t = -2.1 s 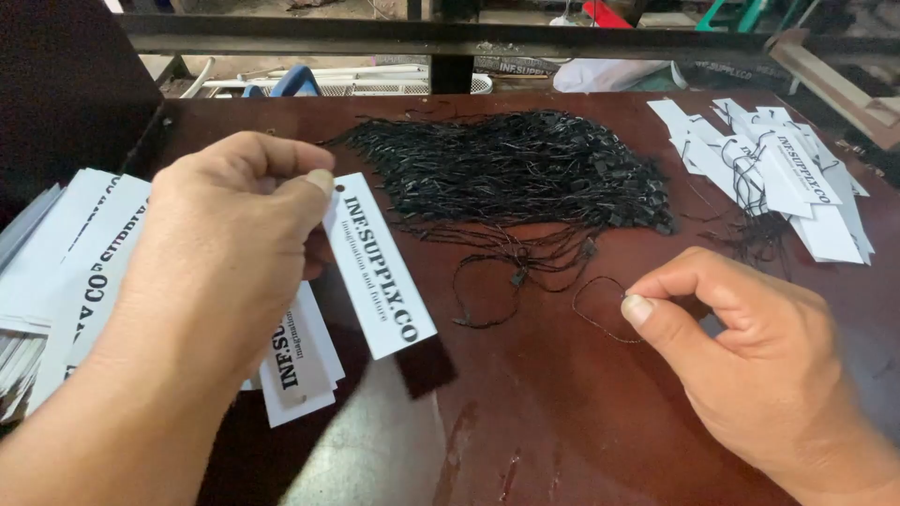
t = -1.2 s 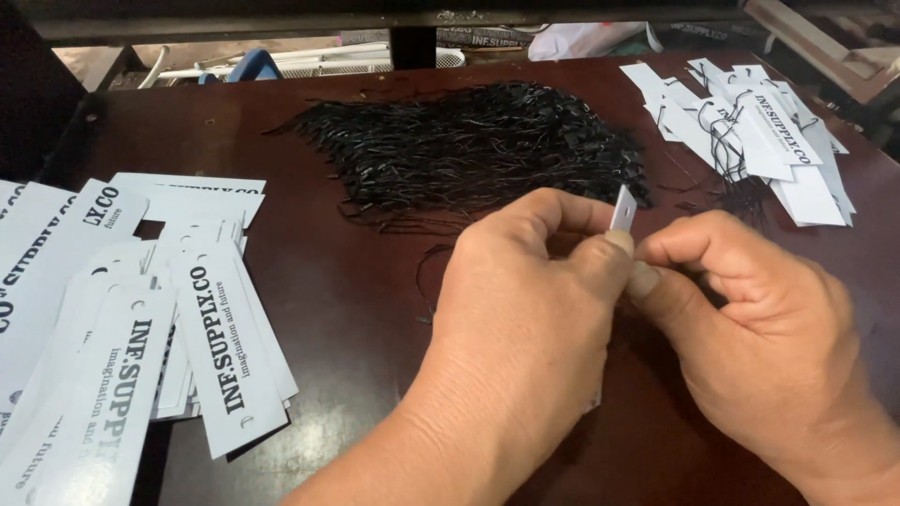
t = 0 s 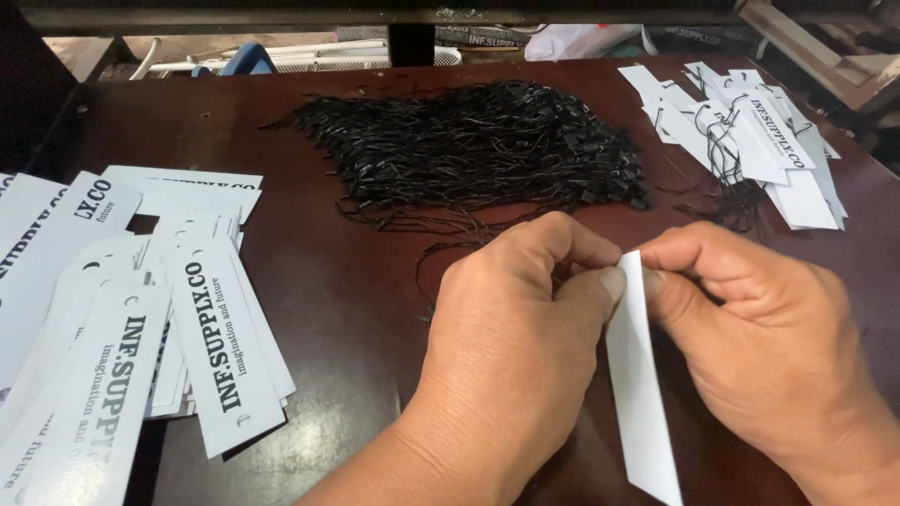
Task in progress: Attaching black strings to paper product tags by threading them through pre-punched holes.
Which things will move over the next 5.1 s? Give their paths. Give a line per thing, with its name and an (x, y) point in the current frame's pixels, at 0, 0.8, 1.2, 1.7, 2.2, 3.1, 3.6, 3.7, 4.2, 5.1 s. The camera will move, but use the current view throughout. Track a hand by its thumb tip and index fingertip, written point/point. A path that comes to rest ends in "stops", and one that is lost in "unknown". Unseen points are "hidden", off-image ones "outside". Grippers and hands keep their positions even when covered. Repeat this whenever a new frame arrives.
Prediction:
white printed paper tag: (640, 372) (608, 350) (641, 369) (619, 365) (622, 380) (456, 230) (407, 213) (410, 217) (406, 213) (383, 204)
black string with plastic clasp: hidden hidden hidden hidden hidden (548, 286) (548, 286) (548, 286) (561, 288) (590, 330)
left hand: (604, 280)/(621, 285) (590, 249)/(604, 266) (636, 269)/(648, 275) (625, 272)/(657, 281) (658, 272)/(638, 308) (447, 164)/(444, 167) (391, 163)/(397, 157) (395, 166)/(399, 163) (393, 166)/(396, 159) (366, 152)/(368, 141)
right hand: (639, 273)/(630, 270) (622, 287)/(596, 256) (638, 268)/(635, 266) (645, 252)/(649, 261) (643, 254)/(652, 258) (731, 215)/(735, 195) (615, 288)/(597, 279) (616, 282)/(610, 294) (639, 274)/(641, 299) (598, 289)/(608, 302)

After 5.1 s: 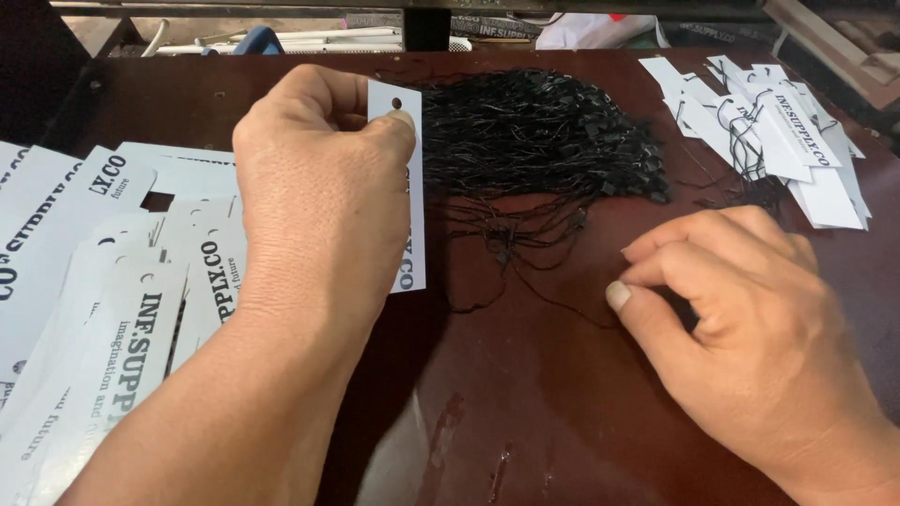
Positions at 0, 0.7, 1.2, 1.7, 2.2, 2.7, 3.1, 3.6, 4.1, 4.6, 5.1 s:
white printed paper tag: (405, 187) (409, 195) (429, 197) (451, 211) (500, 239) (505, 244) (510, 245) (557, 304) (531, 286) (557, 301) (592, 239)
black string with plastic clasp: (577, 312) (577, 312) (577, 312) (577, 312) (577, 312) (644, 317) (625, 324) (638, 176) (667, 211) (650, 217) (658, 244)
left hand: (390, 132)/(393, 121) (398, 142)/(394, 140) (420, 141)/(427, 136) (445, 156)/(459, 151) (508, 172)/(517, 180) (507, 185)/(517, 190) (514, 183)/(519, 197) (639, 267)/(641, 214) (586, 219)/(596, 234) (637, 231)/(618, 260) (620, 260)/(618, 289)
right hand: (620, 281)/(630, 295) (538, 258)/(572, 279) (681, 295)/(663, 268) (819, 251)/(812, 217) (699, 301)/(675, 270) (728, 263)/(714, 250) (716, 262)/(716, 278) (655, 163)/(655, 139) (749, 178)/(749, 155) (681, 196)/(687, 178) (627, 261)/(590, 235)

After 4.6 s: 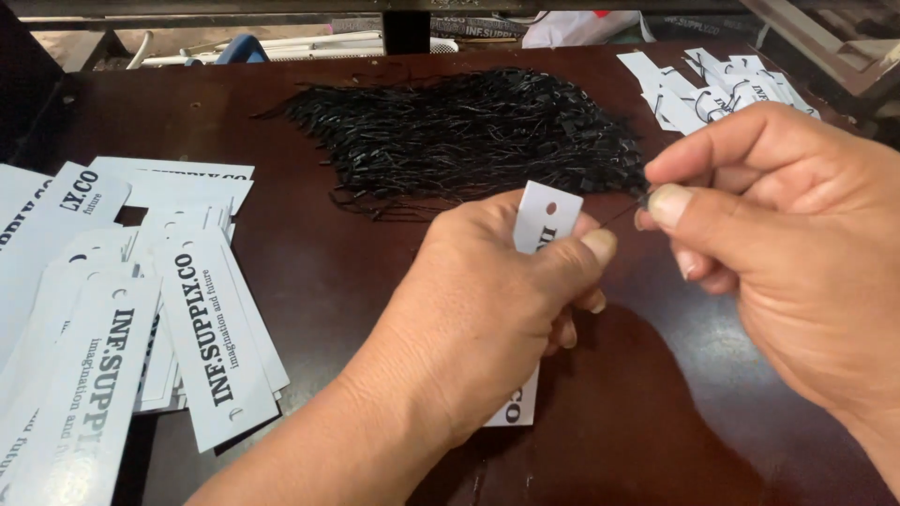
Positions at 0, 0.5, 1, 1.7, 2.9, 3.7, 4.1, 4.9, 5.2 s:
white printed paper tag: (532, 302) (563, 240) (559, 235) (470, 184) (502, 275) (573, 288) (580, 291) (591, 236) (591, 333)
black string with plastic clasp: (619, 215) (628, 242) (636, 268) (624, 233) (580, 245) (601, 227) (609, 219) (605, 227) hidden
left hand: (608, 230)/(590, 259) (592, 260)/(590, 289) (611, 252)/(597, 283) (491, 213)/(511, 222) (551, 216)/(544, 231) (548, 254)/(595, 271) (560, 253)/(592, 251) (575, 252)/(611, 243) (577, 229)/(604, 246)
right hand: (653, 193)/(659, 175) (603, 259)/(568, 234) (653, 288)/(639, 309) (760, 237)/(739, 240) (607, 243)/(596, 255) (634, 218)/(624, 235) (633, 224)/(620, 238) (623, 238)/(610, 263) (614, 238)/(613, 274)

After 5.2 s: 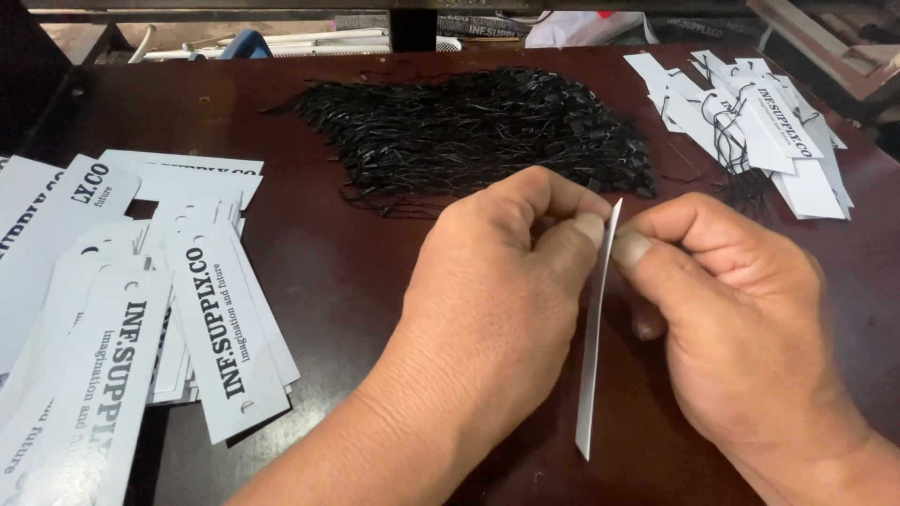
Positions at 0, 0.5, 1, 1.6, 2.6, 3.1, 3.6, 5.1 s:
white printed paper tag: (598, 330) (679, 360) (616, 314) (593, 307) (802, 206) (837, 136) (758, 117) (758, 117)
black string with plastic clasp: hidden hidden hidden (540, 209) (742, 176) (770, 131) (726, 133) (726, 133)
left hand: (586, 227)/(612, 244) (602, 234)/(589, 272) (557, 218)/(546, 232) (438, 107)/(449, 126) (627, 270)/(624, 264) (567, 219)/(586, 237) (526, 183)/(550, 189) (396, 181)/(416, 200)
right hand: (621, 237)/(620, 273) (620, 238)/(606, 262) (599, 270)/(565, 262) (575, 269)/(578, 234) (818, 183)/(833, 151) (856, 153)/(866, 125) (830, 117)/(835, 80) (516, 265)/(489, 234)

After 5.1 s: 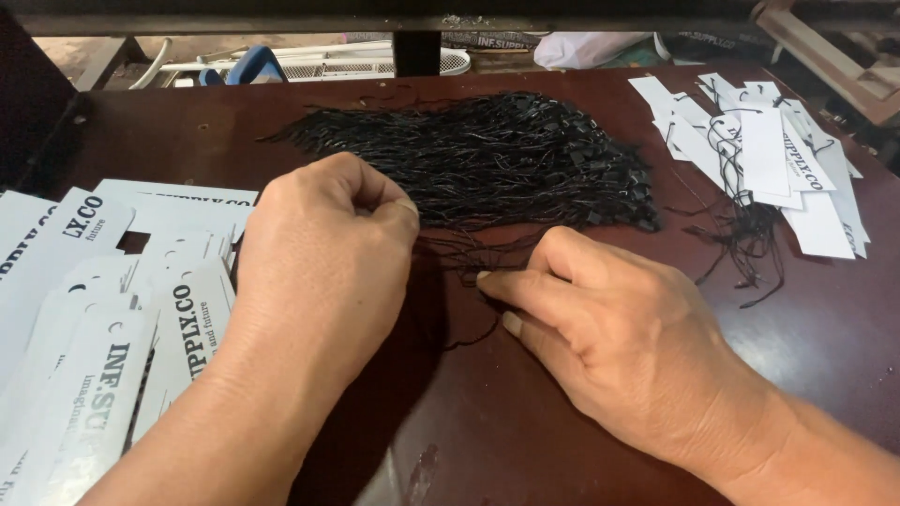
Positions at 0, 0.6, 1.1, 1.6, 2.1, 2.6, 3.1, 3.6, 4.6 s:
black string with plastic clasp: (464, 264) (472, 260) (496, 257) (513, 262) (522, 275) (553, 256) (594, 233) (587, 256) (571, 303)
left hand: (388, 223)/(407, 243) (413, 226)/(430, 253) (475, 270)/(518, 251) (483, 268)/(519, 249) (480, 282)/(531, 245) (516, 276)/(525, 287) (429, 232)/(429, 250) (591, 260)/(584, 199) (213, 286)/(157, 289)
right hand: (512, 308)/(484, 276) (513, 292)/(537, 298) (531, 268)/(520, 276) (528, 277)/(544, 284) (518, 303)/(549, 280) (578, 249)/(590, 240) (723, 240)/(717, 244) (571, 317)/(557, 269) (593, 287)/(591, 312)

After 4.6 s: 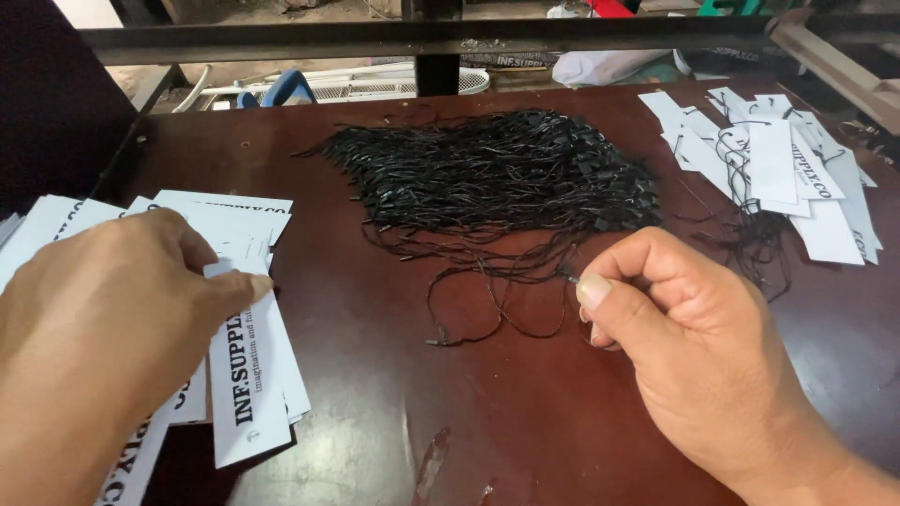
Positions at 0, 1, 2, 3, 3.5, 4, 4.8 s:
white printed paper tag: hidden (143, 232) (562, 266) (605, 263) (607, 319) (699, 384) (795, 295)
black string with plastic clasp: (574, 302) (570, 308) (588, 288) hidden hidden hidden (647, 220)
left hand: (252, 283)/(203, 287) (24, 152)/(81, 129) (496, 174)/(513, 191) (597, 285)/(631, 268) (604, 281)/(641, 276) (600, 283)/(586, 290) (447, 227)/(460, 257)
right hand: (594, 287)/(592, 311) (590, 296)/(588, 319) (598, 293)/(603, 311) (655, 262)/(661, 271) (644, 271)/(636, 279) (650, 280)/(606, 298) (809, 227)/(806, 226)

